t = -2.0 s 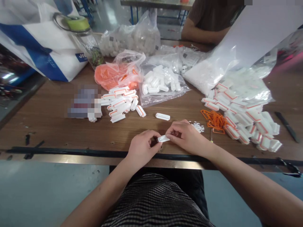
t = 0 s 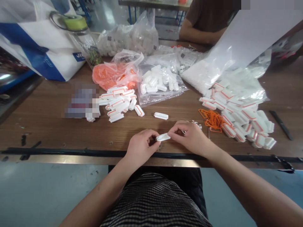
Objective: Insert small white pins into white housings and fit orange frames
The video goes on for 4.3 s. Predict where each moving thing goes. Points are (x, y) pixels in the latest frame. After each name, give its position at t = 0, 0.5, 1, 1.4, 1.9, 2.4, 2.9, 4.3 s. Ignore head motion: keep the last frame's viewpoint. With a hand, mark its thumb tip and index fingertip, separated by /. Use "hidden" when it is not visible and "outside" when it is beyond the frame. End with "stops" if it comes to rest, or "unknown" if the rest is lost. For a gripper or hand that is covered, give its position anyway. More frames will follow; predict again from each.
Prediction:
right hand: (170, 132)/(171, 137) (165, 137)/(167, 142) (197, 119)/(196, 123) (197, 118)/(195, 121) (195, 120)/(195, 125) (184, 124)/(183, 127) (167, 133)/(168, 138) (194, 120)/(190, 121)

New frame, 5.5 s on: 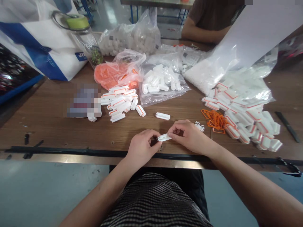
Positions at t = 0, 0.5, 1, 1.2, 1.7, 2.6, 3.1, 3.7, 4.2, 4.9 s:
right hand: (169, 133)/(170, 138) (171, 133)/(169, 136) (195, 120)/(192, 122) (199, 120)/(196, 122) (200, 121)/(200, 125) (171, 133)/(172, 137) (171, 133)/(171, 137) (170, 135)/(170, 140) (177, 134)/(173, 136) (204, 119)/(204, 122)

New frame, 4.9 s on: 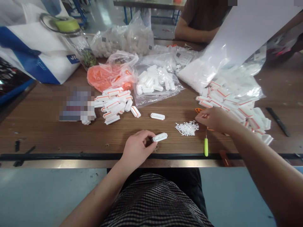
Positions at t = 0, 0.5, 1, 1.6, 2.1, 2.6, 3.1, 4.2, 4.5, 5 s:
right hand: (198, 118)/(198, 121) (200, 120)/(197, 122) (200, 120)/(200, 124) (166, 133)/(169, 138) (166, 133)/(170, 140) (179, 129)/(177, 134) unknown

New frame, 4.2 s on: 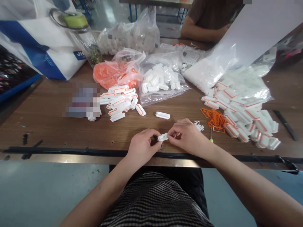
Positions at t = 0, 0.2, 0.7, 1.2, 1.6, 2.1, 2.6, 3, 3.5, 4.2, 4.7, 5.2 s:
right hand: (169, 134)/(171, 139) (170, 135)/(169, 140) (180, 130)/(177, 135) (202, 122)/(202, 124) (201, 121)/(201, 124) (178, 131)/(179, 136) (170, 135)/(172, 141) (182, 129)/(179, 131) (180, 124)/(180, 129) (181, 123)/(181, 128) (182, 121)/(180, 122) (183, 122)/(183, 126)

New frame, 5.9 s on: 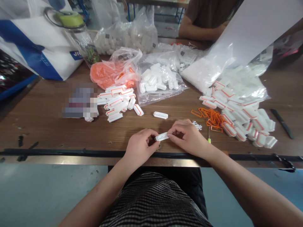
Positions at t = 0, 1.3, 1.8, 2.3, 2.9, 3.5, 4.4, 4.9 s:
right hand: (168, 133)/(169, 137) (191, 119)/(189, 123) (188, 119)/(191, 123) (190, 120)/(190, 123) (191, 117)/(189, 119) (176, 129)/(176, 133) (171, 136)/(168, 139) (181, 121)/(181, 124)

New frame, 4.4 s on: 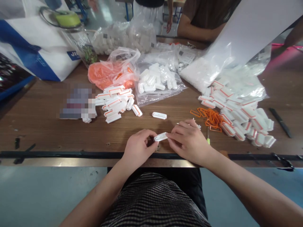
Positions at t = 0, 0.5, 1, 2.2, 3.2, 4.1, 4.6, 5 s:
right hand: (169, 137)/(167, 140) (180, 121)/(180, 124) (181, 119)/(183, 124) (169, 134)/(170, 138) (197, 119)/(194, 121) stops

